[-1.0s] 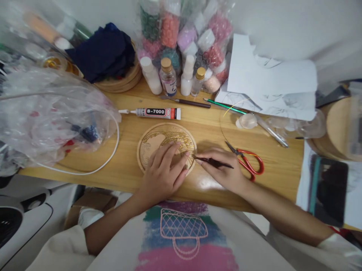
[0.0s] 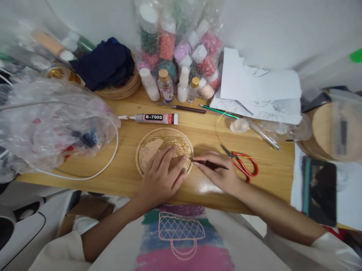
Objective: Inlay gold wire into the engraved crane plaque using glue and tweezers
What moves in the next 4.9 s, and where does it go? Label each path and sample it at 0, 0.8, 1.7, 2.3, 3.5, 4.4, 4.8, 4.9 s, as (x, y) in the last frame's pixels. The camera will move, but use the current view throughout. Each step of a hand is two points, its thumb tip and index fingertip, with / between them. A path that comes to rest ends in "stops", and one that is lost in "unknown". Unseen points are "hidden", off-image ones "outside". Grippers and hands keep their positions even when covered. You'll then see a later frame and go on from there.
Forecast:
black tweezers: (210, 164) (210, 164) (210, 163) (209, 163) (212, 163) (216, 159) (211, 163) (209, 158)
left hand: (182, 171)/(185, 158) (183, 170)/(185, 158) (182, 170)/(185, 158) (182, 169)/(186, 158) (181, 169)/(185, 158) (178, 169)/(182, 153) (155, 137)/(155, 124) (149, 128)/(151, 118)
right hand: (195, 163)/(191, 162) (197, 164)/(191, 163) (197, 163)/(192, 162) (197, 163)/(191, 162) (197, 163)/(192, 161) (196, 156)/(195, 154) (209, 149)/(198, 146) (212, 146)/(200, 144)

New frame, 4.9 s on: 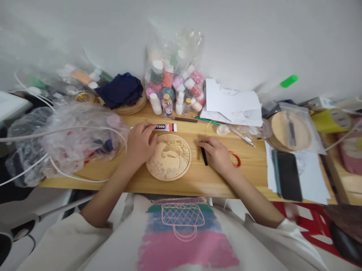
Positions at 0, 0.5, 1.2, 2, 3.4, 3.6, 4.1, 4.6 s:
thin gold wire: (208, 125) (208, 125) (209, 125) (210, 124) (191, 176) (191, 172) (189, 167) (191, 167)
left hand: (156, 135)/(157, 127) (154, 131)/(159, 123) (154, 131)/(159, 125) (156, 131)/(159, 133) (173, 165)/(176, 153) (174, 166)/(177, 156) (176, 169)/(180, 161) (179, 167)/(183, 159)
right hand: (205, 146)/(195, 146) (206, 145)/(197, 145) (187, 141)/(184, 142) (206, 131)/(206, 133) (199, 174)/(195, 175) (200, 170)/(197, 171) (202, 165)/(199, 166) (199, 170)/(196, 171)

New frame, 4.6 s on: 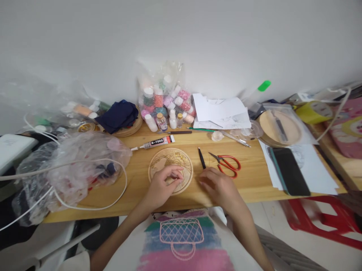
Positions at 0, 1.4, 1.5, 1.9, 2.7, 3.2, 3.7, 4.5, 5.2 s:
thin gold wire: (192, 178) (191, 181) (191, 181) (191, 181) (192, 182) (190, 175) (190, 169) stops
left hand: (181, 179)/(183, 171) (183, 179)/(186, 169) (183, 180)/(186, 168) (185, 181)/(189, 170) (178, 181)/(182, 173) (174, 183)/(179, 178) (178, 170)/(181, 167) (185, 164)/(186, 166) (185, 165)/(185, 167)
right hand: (202, 180)/(199, 181) (197, 181)/(194, 185) (196, 181)/(194, 185) (196, 182)/(192, 185) (198, 182)/(194, 186) (197, 175)/(192, 176) (194, 169)/(192, 171) (193, 167)/(190, 167) (190, 167)/(189, 169)

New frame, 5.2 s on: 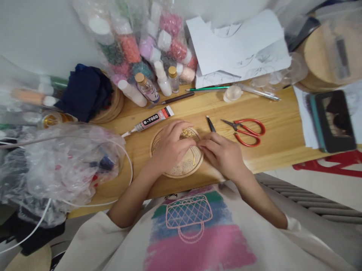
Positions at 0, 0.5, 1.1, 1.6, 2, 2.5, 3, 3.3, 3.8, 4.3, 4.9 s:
left hand: (193, 143)/(194, 145) (192, 142)/(192, 144) (191, 141)/(193, 144) (191, 141)/(193, 144) (191, 142)/(194, 144) (190, 141)/(197, 144) (190, 142)/(195, 143) (191, 142)/(195, 143) (186, 142)/(190, 140) stops

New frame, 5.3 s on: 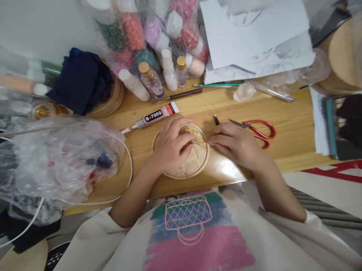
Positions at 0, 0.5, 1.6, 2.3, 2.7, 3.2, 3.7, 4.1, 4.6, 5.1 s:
red-handled scissors: (253, 130) (253, 130) (253, 130) (255, 131) (259, 148) (271, 144) (274, 125) (279, 109) (280, 117) (250, 139)
thin gold wire: (205, 142) (206, 142) (206, 141) (211, 118) (274, 26) outside (301, 4) (256, 71) (262, 80) (256, 107)
left hand: (190, 142)/(195, 140) (199, 144)/(201, 142) (204, 143)/(203, 145) (201, 131)/(205, 134) (239, 105)/(241, 111) (258, 99)/(260, 106) (253, 79)/(261, 84) (264, 63)/(261, 64) (247, 82)/(244, 85) (180, 127)/(183, 131)
right hand: (211, 142)/(207, 144) (211, 142)/(207, 145) (211, 143)/(207, 144) (254, 138)/(250, 135) (240, 148)/(251, 150) (252, 140)/(254, 145) (254, 122)/(248, 125) (262, 102)/(247, 113) (263, 111)/(252, 123) (254, 132)/(249, 129)

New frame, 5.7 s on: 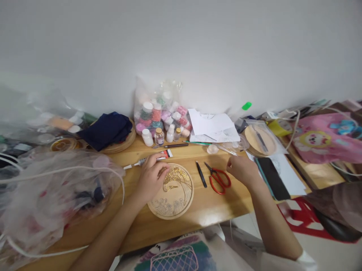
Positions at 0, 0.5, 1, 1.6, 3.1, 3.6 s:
B-7000 glue tube: (154, 158) (154, 158) (154, 157) (176, 159) (228, 179) (208, 181)
thin gold wire: (225, 153) (217, 146) hidden hidden (209, 164) (209, 164)
small white glue cap: (127, 167) (127, 167) (125, 168) (161, 162) (179, 167) (181, 153)
left hand: (165, 167)/(168, 169) (164, 166)/(166, 168) (153, 159)/(156, 160) (157, 166)/(159, 168) (182, 174)/(181, 177) (182, 160)/(182, 161)
right hand: (232, 166)/(229, 169) (214, 135)/(213, 138) (174, 158)/(173, 155) (179, 163)/(185, 160) (226, 173)/(218, 176) (203, 178)/(202, 181)

